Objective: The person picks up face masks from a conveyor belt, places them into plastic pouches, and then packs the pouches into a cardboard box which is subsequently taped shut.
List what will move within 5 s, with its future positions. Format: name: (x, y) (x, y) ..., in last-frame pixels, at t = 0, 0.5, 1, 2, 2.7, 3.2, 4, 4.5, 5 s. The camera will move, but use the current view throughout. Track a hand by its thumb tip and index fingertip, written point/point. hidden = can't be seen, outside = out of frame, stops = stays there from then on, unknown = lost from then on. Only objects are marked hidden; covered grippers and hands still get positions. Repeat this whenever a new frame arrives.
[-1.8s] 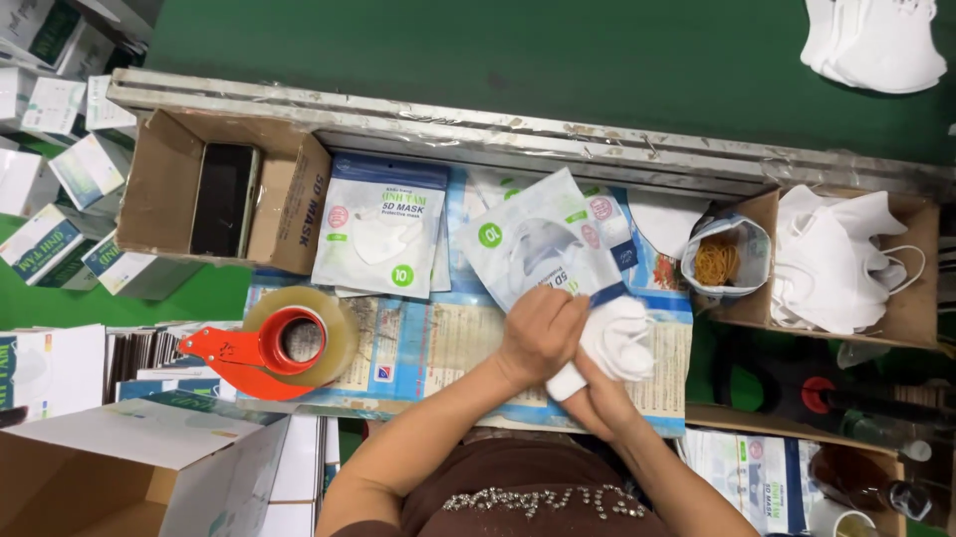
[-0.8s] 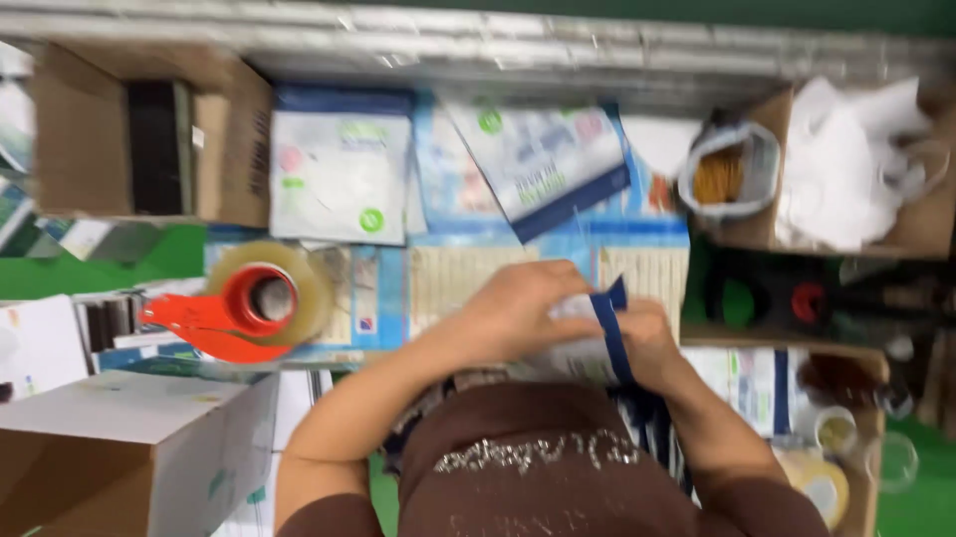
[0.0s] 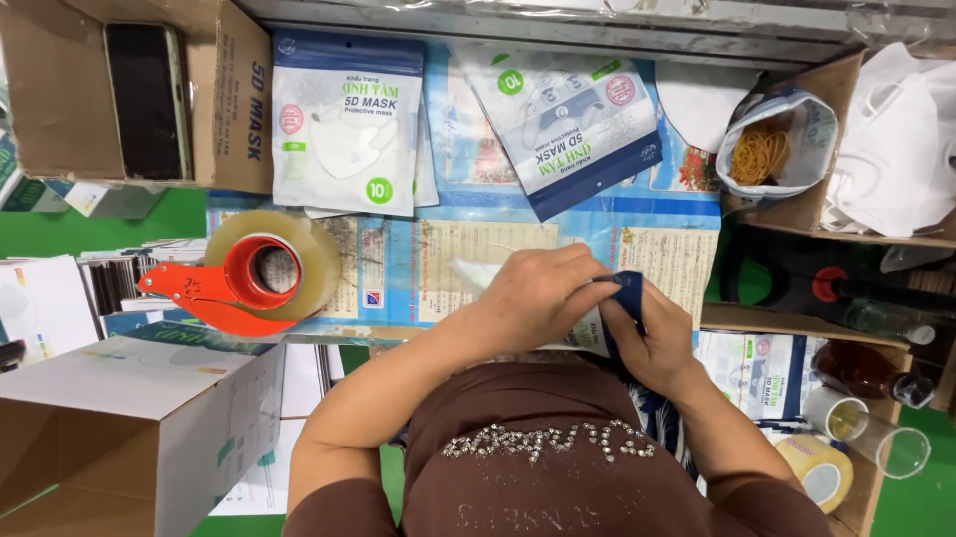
white and blue plastic mask pouch: (568, 313) (560, 287) (596, 308) (300, 94) (281, 114) stops
white and blue plastic mask pouch: (565, 127) (565, 127) (565, 127) (565, 127) (561, 165) (594, 161) (612, 138) stops
left hand: (609, 289)/(599, 278) (581, 266)/(579, 257) (573, 289)/(567, 280) (393, 125)/(349, 78) (573, 227)/(554, 134) (579, 197)/(553, 113) (550, 129)/(488, 73) (521, 123)/(470, 79) (510, 130)/(463, 92)
right hand: (599, 303)/(607, 287) (598, 301)/(602, 298) (585, 309)/(594, 304) (623, 178)/(640, 138) outside outside outside outside outside

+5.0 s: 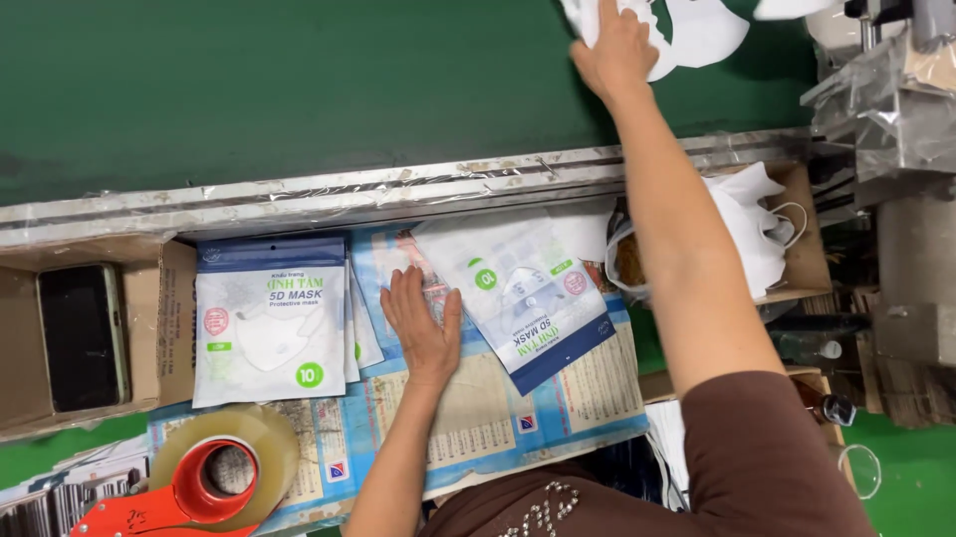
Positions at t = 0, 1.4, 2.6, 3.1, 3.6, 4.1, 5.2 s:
white and blue plastic mask pouch: (530, 301) (530, 301) (559, 296) (601, 325) (591, 365) (618, 434) (606, 405)
stack of white face masks: (654, 30) (541, 445) (682, 363) (658, 376) (644, 415) hidden hidden
left hand: (455, 293)/(416, 268) (535, 455)/(536, 415) (591, 366)/(583, 361) (599, 352)/(598, 345) (640, 410)/(629, 392) (622, 433)/(616, 378) (565, 386)/(532, 347)
right hand: (576, 52)/outside (552, 455)/(547, 424) (637, 378)/(633, 356) (628, 389)/(620, 371) (616, 418)/(615, 390) (612, 441)/(604, 422) (682, 402)/(668, 410)

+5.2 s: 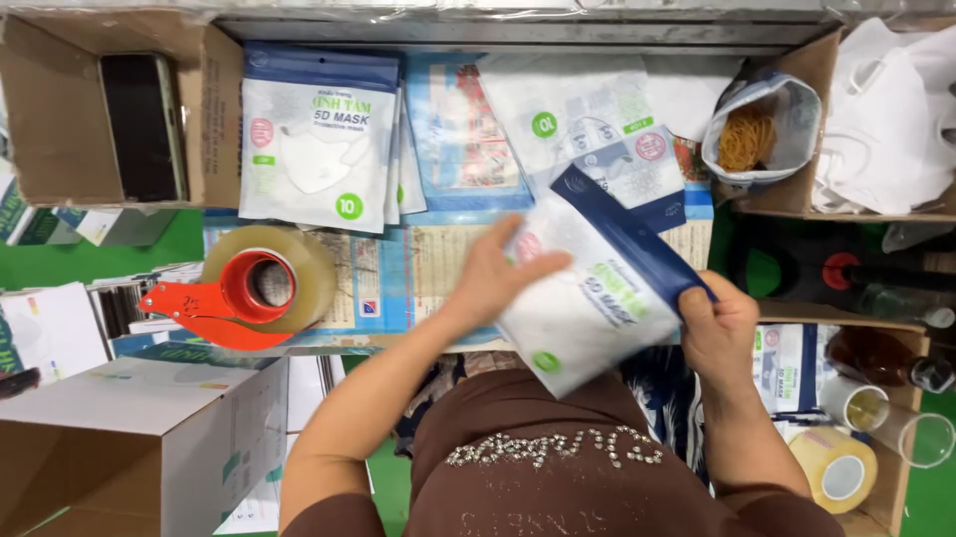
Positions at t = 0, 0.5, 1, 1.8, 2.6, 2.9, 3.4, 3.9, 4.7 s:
white and blue plastic mask pouch: (595, 280) (310, 115) (235, 108) stops
left hand: (554, 259)/(527, 216) (315, 125)/(247, 82) (497, 171)/(466, 125) (475, 146)/(453, 114) (481, 150)/(463, 120) (480, 148)/(462, 117) (478, 146)/(459, 115) (476, 144)/(458, 113) (473, 150)/(464, 130)
right hand: (690, 285)/(672, 293) (578, 278)/(580, 263) unknown

